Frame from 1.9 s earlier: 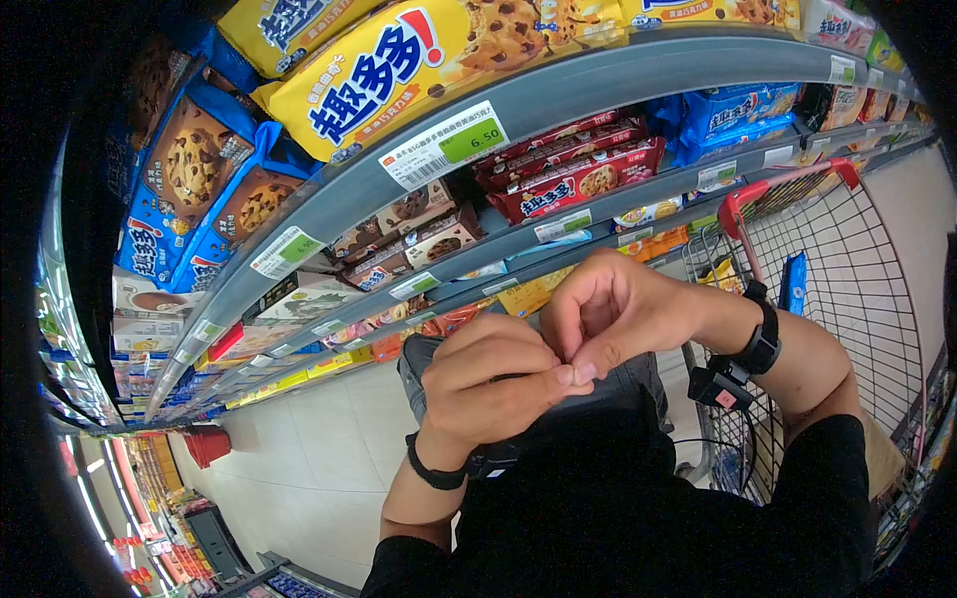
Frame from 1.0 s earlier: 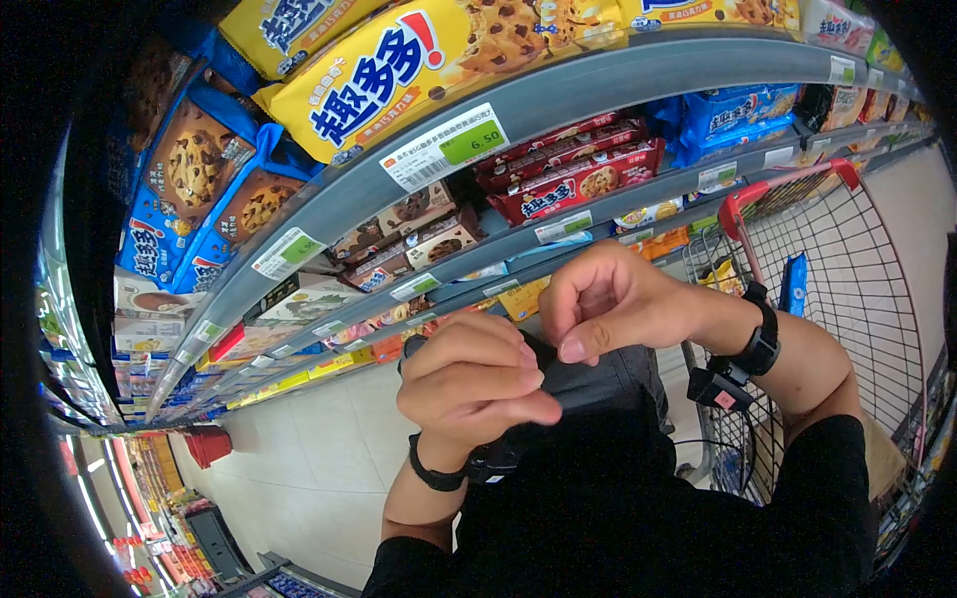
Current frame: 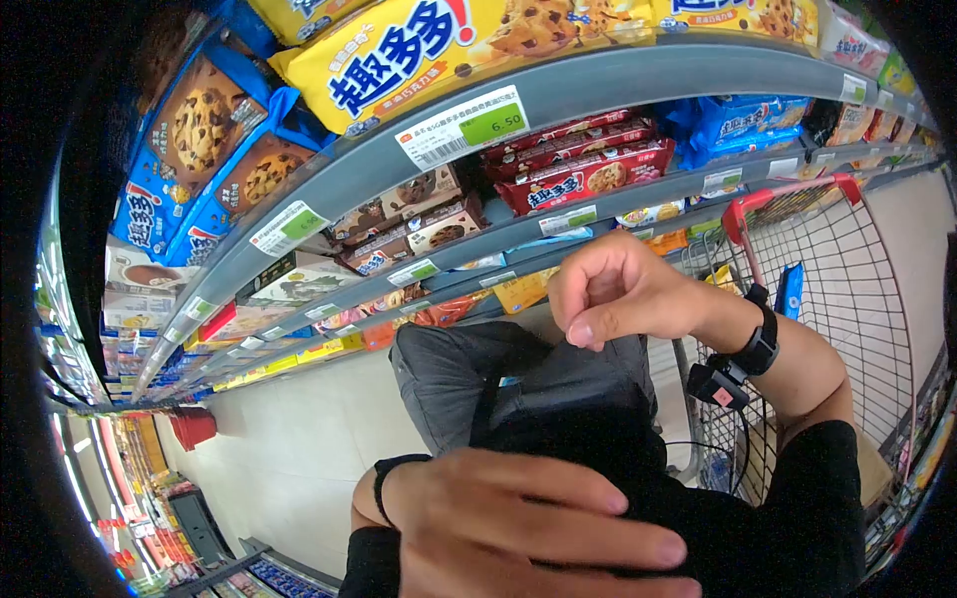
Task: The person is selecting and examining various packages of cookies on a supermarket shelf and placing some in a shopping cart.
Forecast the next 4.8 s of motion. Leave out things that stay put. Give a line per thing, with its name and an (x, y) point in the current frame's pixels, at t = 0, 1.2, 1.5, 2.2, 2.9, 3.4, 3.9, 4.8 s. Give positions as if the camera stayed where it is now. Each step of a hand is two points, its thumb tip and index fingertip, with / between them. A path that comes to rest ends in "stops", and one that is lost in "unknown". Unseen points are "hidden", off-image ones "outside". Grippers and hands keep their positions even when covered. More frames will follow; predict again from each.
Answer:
blue chocolate chip cookie pack: (179, 152) (121, 219) (98, 247) (430, 360) (463, 304) (482, 299) (432, 380) (521, 317)
left hand: outside (169, 223)/(104, 149) (132, 274)/(95, 245) (418, 392)/(416, 315) (386, 333)/(372, 291) (479, 341)/(437, 265) (464, 372)/(384, 373) (490, 337)/(484, 308)
right hand: (571, 341)/(581, 331) (547, 328)/(534, 323) (547, 332)/(532, 319) (500, 338)/(495, 281) (543, 262)/(529, 241) (523, 297)/(520, 241) (512, 344)/(480, 353) (509, 307)/(498, 284)

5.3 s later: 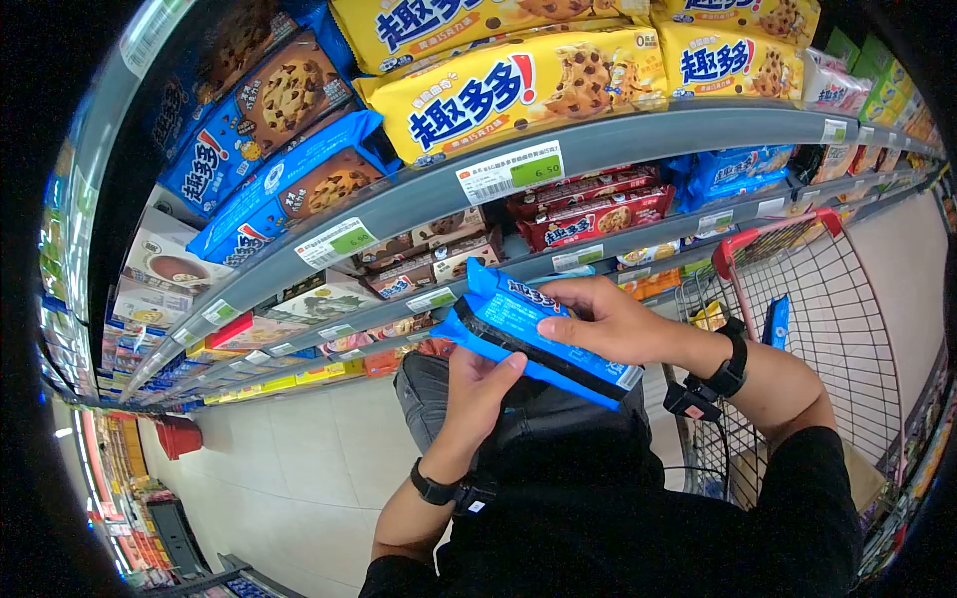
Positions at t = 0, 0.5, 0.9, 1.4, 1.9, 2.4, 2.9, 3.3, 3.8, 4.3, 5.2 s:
blue chocolate chip cookie pack: (541, 338) (518, 412) (505, 361) (837, 313) (814, 327) (775, 349) (760, 371) stops
yellow chocolate chip cookie pack: (478, 18) (478, 18) (478, 18) (478, 18) (478, 18) (478, 18) (478, 18) outside (495, 11) (509, 15) (525, 3)
yellow chocolate chip cookie pack: (737, 12) (737, 12) (737, 12) (737, 12) (737, 12) (737, 12) (737, 12) (737, 12) (737, 12) (737, 12) (772, 33)
left hand: (519, 354)/(508, 322) (499, 343)/(542, 353) (365, 342)/(444, 328) (754, 286)/(750, 240) (893, 490)/(888, 407) unknown
right hand: (542, 325)/(525, 310) (560, 354)/(520, 326) (563, 343)/(571, 322) (872, 278)/(857, 263) (829, 329)/(825, 331) (789, 350)/(788, 353) (810, 192)/(801, 145) outside outside outside (773, 44)/outside

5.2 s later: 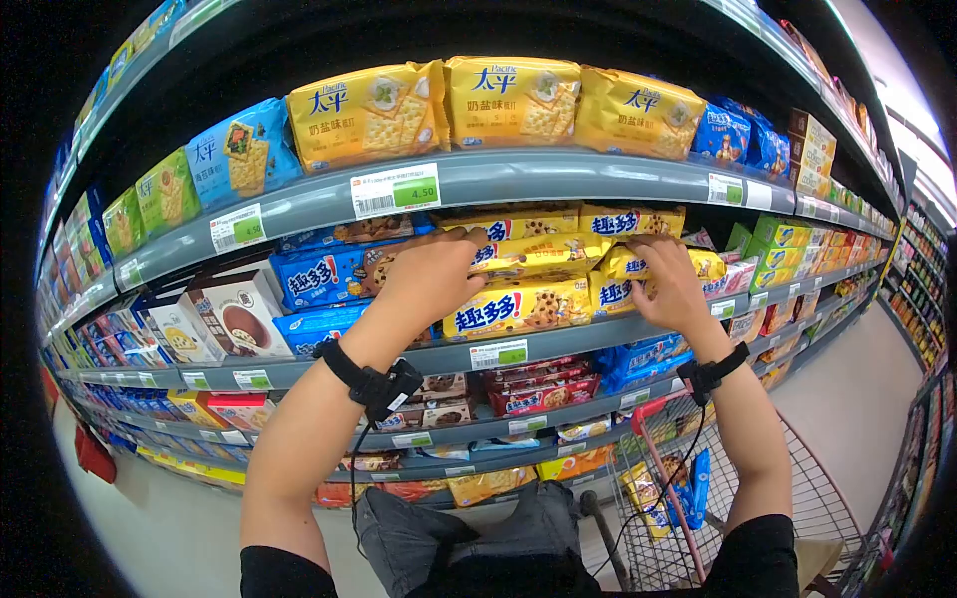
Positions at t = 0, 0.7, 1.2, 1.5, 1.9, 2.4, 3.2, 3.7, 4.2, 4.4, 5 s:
yellow chocolate chip cookie pack: (523, 256) (527, 254) (529, 377) (529, 420) (513, 406) (526, 404) (539, 389) (547, 398) (606, 406) (671, 413) (669, 464)
yellow chocolate chip cookie pack: (658, 263) (640, 241) stops
left hand: (482, 282)/(483, 240) (490, 273)/(487, 245) (471, 354)/(491, 325) (483, 376)/(502, 368) (477, 369)/(499, 352) (478, 369)/(481, 330) (476, 389)/(471, 348) (479, 400)/(480, 354) (543, 410)/(525, 368) (583, 410)/(585, 369) (287, 568)/(481, 505)
right hand: (641, 280)/(638, 250) (659, 245)/(643, 228) (646, 250)/(634, 232) (570, 367)/(537, 389) (534, 414)/(512, 387) (555, 413)/(531, 388) (607, 389)/(597, 357) (626, 404)/(619, 370) (673, 423)/(672, 382) (725, 423)/(726, 394) (696, 460)/(703, 449)

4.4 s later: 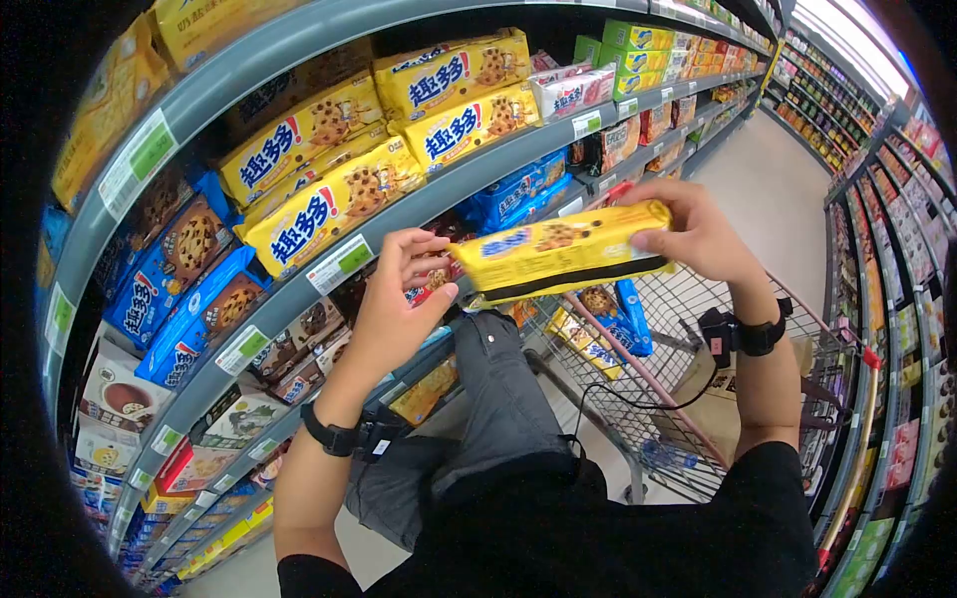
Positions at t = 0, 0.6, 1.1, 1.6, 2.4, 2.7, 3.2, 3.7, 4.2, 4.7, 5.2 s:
yellow chocolate chip cookie pack: (561, 251) (589, 301) (572, 296) (574, 319) (556, 360) stops
blue chocolate chip cookie pack: (147, 227) (147, 227) (147, 227) (147, 227) (147, 227) (154, 227) (156, 233) (200, 340) (345, 364) (366, 374) (335, 356)
left hand: (451, 288)/(431, 238) outside/(244, 583) outside unknown
right hand: (636, 244)/(624, 209) (617, 288)/(620, 275) (594, 294)/(599, 278) (603, 329)/(604, 323) (519, 301)/(516, 292) (407, 352)/(402, 344) (343, 349)/(343, 344) (344, 337)/(337, 335) (352, 326)/(336, 317) (375, 374)/(351, 344) (393, 343)/(374, 329)

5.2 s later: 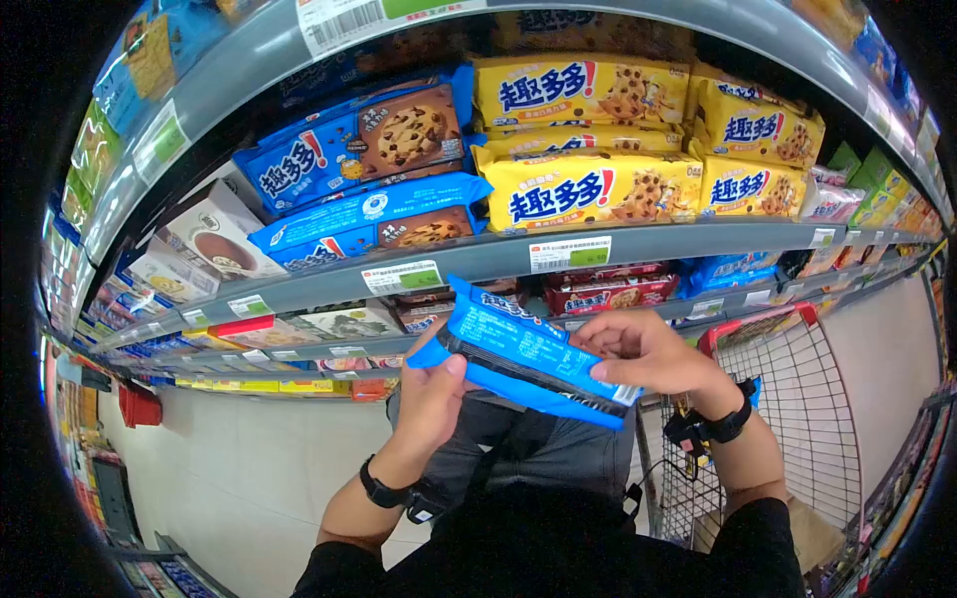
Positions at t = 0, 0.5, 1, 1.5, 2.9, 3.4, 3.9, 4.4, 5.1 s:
blue chocolate chip cookie pack: (523, 356) (555, 355) (558, 356) (569, 393) (750, 395) (756, 442) (756, 442) (756, 442) hidden
yellow chocolate chip cookie pack: (591, 193) (591, 193) (591, 193) (591, 193) (591, 193) (591, 193) (606, 191) (626, 171) (585, 370)
left hand: (456, 355)/(464, 317) (471, 367)/(473, 321) (487, 367)/(460, 306) (529, 412)/(543, 349) (678, 365)/(698, 320) (566, 221)/(585, 152) (579, 217)/(587, 155) (599, 196)/(598, 148) (572, 379)/(604, 385)
right hand: (593, 378)/(576, 346) (616, 366)/(598, 333) (604, 385)/(582, 350) (610, 359)/(579, 354) (771, 413)/(771, 409) (760, 319)/(756, 303) (700, 326)/(692, 307) (691, 340)/(681, 327) (624, 409)/(589, 358)

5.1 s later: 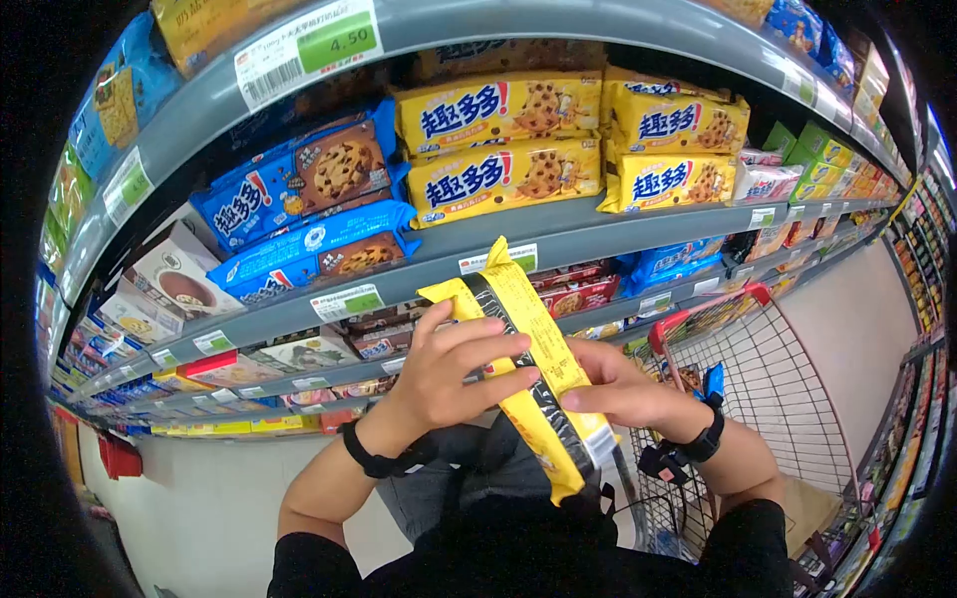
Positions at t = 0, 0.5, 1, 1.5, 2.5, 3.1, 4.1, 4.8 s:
yellow chocolate chip cookie pack: (523, 371) (506, 397) (522, 410) (523, 413) (524, 414) (538, 408) (520, 386) (739, 355)
left hand: (507, 379)/(536, 381) (432, 381)/(416, 337) (467, 410)/(463, 358) (472, 405)/(468, 371) unknown
right hand: (560, 402)/(523, 359) (535, 414)/(511, 388) (546, 413)/(532, 399) (548, 415)/(533, 398) (546, 414)/(537, 399) (550, 391)/(517, 351) (551, 369)/(541, 347) (797, 350)/(790, 334)

